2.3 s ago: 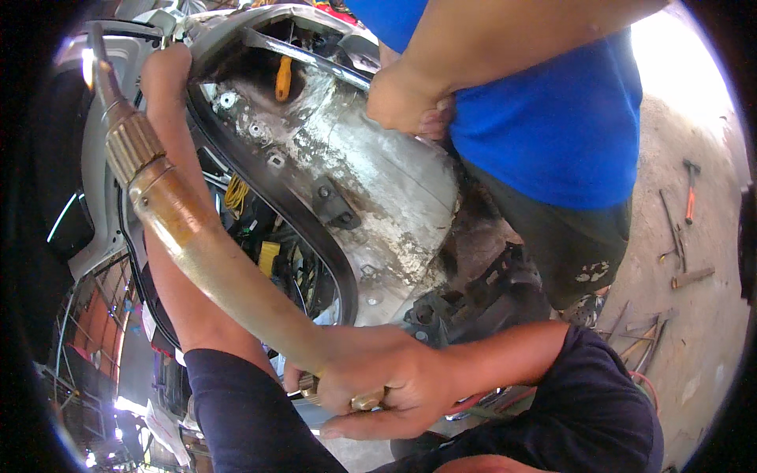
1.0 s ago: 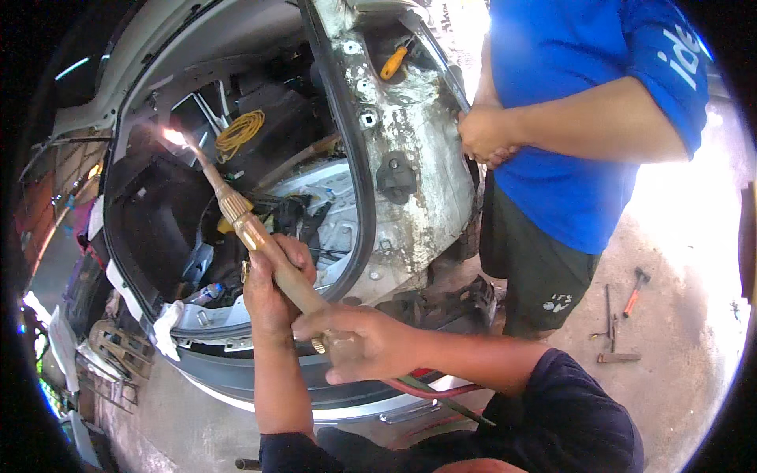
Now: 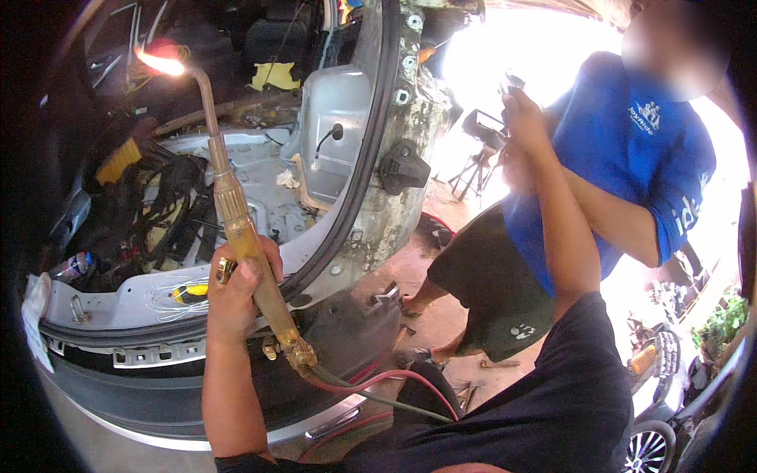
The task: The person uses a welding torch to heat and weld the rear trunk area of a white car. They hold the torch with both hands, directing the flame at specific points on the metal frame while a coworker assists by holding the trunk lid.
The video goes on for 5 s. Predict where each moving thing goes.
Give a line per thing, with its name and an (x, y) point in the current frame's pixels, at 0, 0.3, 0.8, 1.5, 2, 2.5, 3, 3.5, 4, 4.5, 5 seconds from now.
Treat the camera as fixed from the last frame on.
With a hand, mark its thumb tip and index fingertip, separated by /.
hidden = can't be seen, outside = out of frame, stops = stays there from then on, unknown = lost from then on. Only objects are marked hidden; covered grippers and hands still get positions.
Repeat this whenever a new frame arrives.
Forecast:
brass welding torch: (245, 242) (255, 240) (270, 237) (269, 237) (276, 242) (276, 241) (277, 239) (279, 238) (283, 238) (292, 247) (402, 224)
small gold lighter: (225, 270) (237, 271) (253, 269) (250, 262) (255, 261) (256, 265) (261, 265) (262, 267) (265, 260) (266, 253) (370, 240)
left hand: (245, 263)/(269, 258) (262, 264)/(281, 264) (285, 263)/(295, 264) (280, 256)/(290, 258) (288, 255)/(296, 261) (294, 257)/(298, 269) (301, 260)/(300, 274) (304, 262)/(300, 273) (304, 254)/(303, 269) (300, 248)/(307, 255) (415, 257)/(414, 249)
right hand: (504, 95)/(503, 88) (512, 88)/(512, 81) (511, 82)/(510, 79) (411, 48)/(413, 50) (422, 59)/(419, 57) (435, 54)/(435, 47) (435, 41)/(439, 34) (423, 52)/(423, 38) (446, 50)/(455, 37) (374, 393)/(357, 321) (412, 408)/(405, 330)

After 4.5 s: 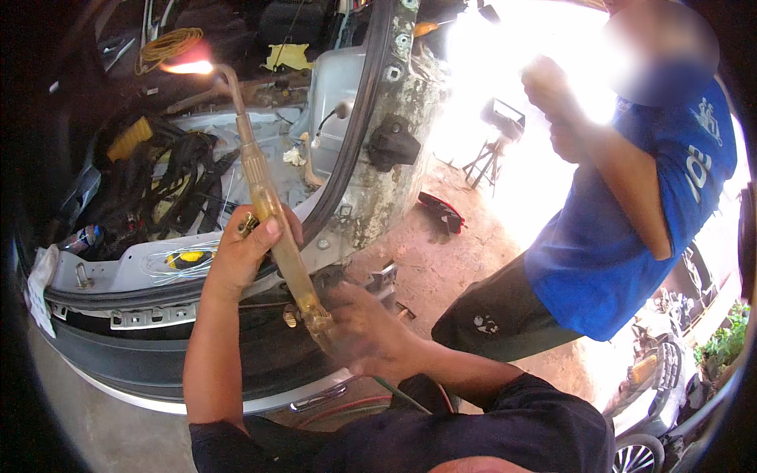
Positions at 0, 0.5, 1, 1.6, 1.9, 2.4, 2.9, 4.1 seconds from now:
brass welding torch: (272, 219) (375, 198) (503, 182) (541, 149) (548, 127) (520, 152) (501, 178) (481, 215)
small gold lighter: (247, 223) (342, 213) (202, 227) (156, 200) (183, 166) (257, 98) (216, 212) (340, 121)
coil of silver filler wire: (180, 263) (180, 263) (180, 263) (184, 191) (385, 88) (303, 94) (196, 273) (196, 273)
left hand: (276, 218)/(289, 228) (382, 230)/(390, 225) (214, 227)/(211, 201) (179, 207)/(169, 171) (391, 27)/(404, 29) (306, 103)/(298, 80) (247, 214)/(230, 176) (319, 82)/(355, 97)
right hand: (349, 371)/(336, 296) (379, 390)/(373, 307) (495, 292)/(500, 280) (568, 240)/(564, 223) (571, 216)/(570, 203) (538, 254)/(544, 243) (527, 267)/(530, 256) (535, 295)/(531, 286)

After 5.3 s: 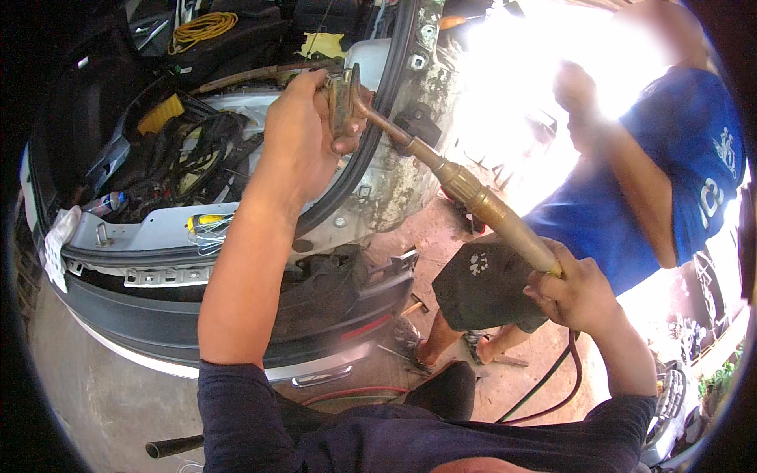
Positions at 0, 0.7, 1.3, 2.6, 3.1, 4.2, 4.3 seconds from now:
brass welding torch: (485, 206) (479, 206) (494, 195) (556, 150) (577, 119) (584, 120) (583, 120)
small gold lighter: (339, 106) (326, 109) (258, 140) (315, 2) hidden hidden hidden
coil of silver filler wire: (211, 232) (211, 232) (211, 232) (366, 41) (410, 46) (426, 62) (426, 63)
left hand: (319, 63)/(354, 81) (305, 78)/(339, 90) (284, 150)/(283, 135) (332, 8)/(347, 11) (397, 2)/outside (407, 12)/(412, 11) (405, 10)/(410, 9)
right hand: (534, 295)/(542, 286) (529, 299)/(537, 288) (546, 292)/(541, 282) (573, 242)/(575, 229) (595, 200)/(597, 193) (601, 194)/(599, 181) (601, 193)/(598, 180)

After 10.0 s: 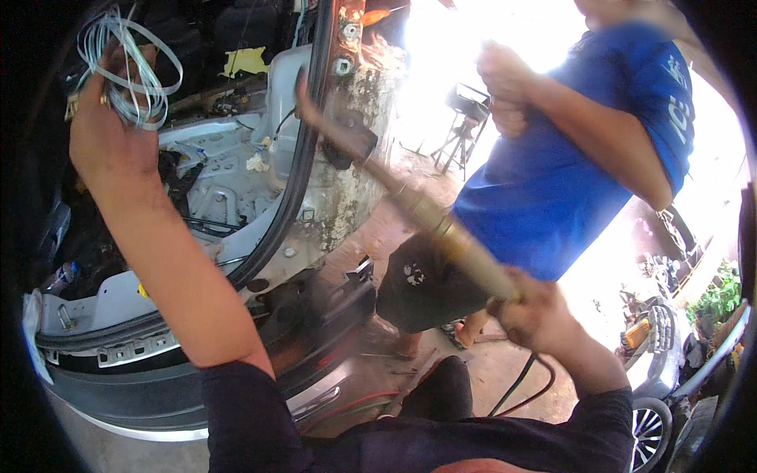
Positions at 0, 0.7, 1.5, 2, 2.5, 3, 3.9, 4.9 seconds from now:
brass welding torch: (438, 225) (414, 333) (520, 90) (520, 89) (520, 89) (518, 86) (517, 86) (486, 205)
small gold lighter: (72, 106) (110, 255) (109, 255) (110, 254) (110, 256) (109, 256) (108, 256) (112, 247)
coil of silver filler wire: (130, 69) (139, 238) (144, 240) (142, 239) (143, 241) (141, 240) (139, 242) (146, 233)
left hand: (116, 63)/(129, 50) (129, 239)/(131, 224) (130, 241)/(132, 225) (128, 239)/(131, 224) (129, 240)/(128, 225) (126, 242)/(129, 226) (128, 241)/(128, 227) (134, 235)/(135, 218)
right hand: (502, 318)/(496, 311) (459, 395)/(450, 384) (553, 165)/(545, 156) (544, 168)/(546, 162) (544, 168)/(542, 156) (543, 165)/(542, 157) (543, 167)/(541, 157) (500, 281)/(501, 260)

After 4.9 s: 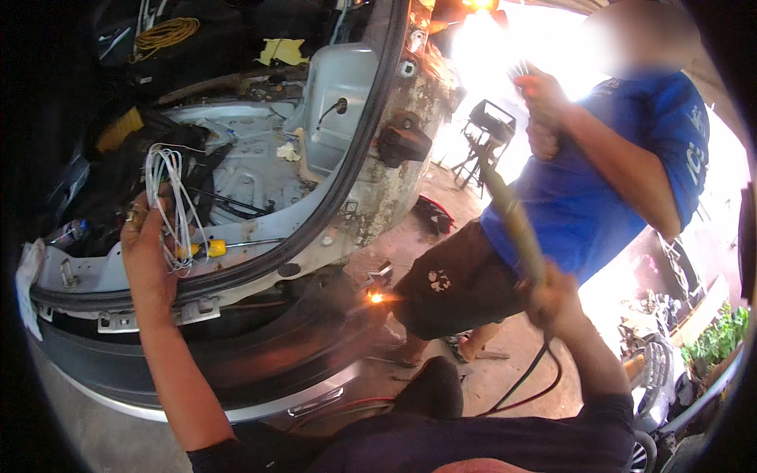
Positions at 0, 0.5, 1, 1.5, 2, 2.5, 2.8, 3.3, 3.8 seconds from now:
brass welding torch: (517, 222) (388, 372) (395, 367) (417, 392) (440, 396) stops
small gold lighter: (132, 216) (160, 210) hidden hidden hidden hidden hidden hidden (140, 231)
coil of silver filler wire: (173, 207) (186, 201) (210, 193) (126, 199) (116, 196) (107, 186) (88, 182) (127, 208) (174, 215)
wooden-handled hammer: hidden hidden hidden hidden (456, 383) (456, 383) (447, 382) (454, 388) (495, 349)
left hand: (160, 207)/(162, 190) (182, 200)/(188, 200) (200, 197)/(196, 196) (123, 217)/(120, 197) (106, 206)/(110, 180) (109, 197)/(104, 171) (85, 187)/(86, 177) (118, 226)/(121, 208) (164, 215)/(165, 201)
right hand: (522, 294)/(525, 275) (385, 369)/(379, 356) (383, 375)/(378, 365) (439, 435)/(428, 422) (450, 410)/(450, 393) (418, 403)/(418, 400) (413, 402)/(414, 396) (440, 394)/(445, 386) (492, 367)/(486, 348)

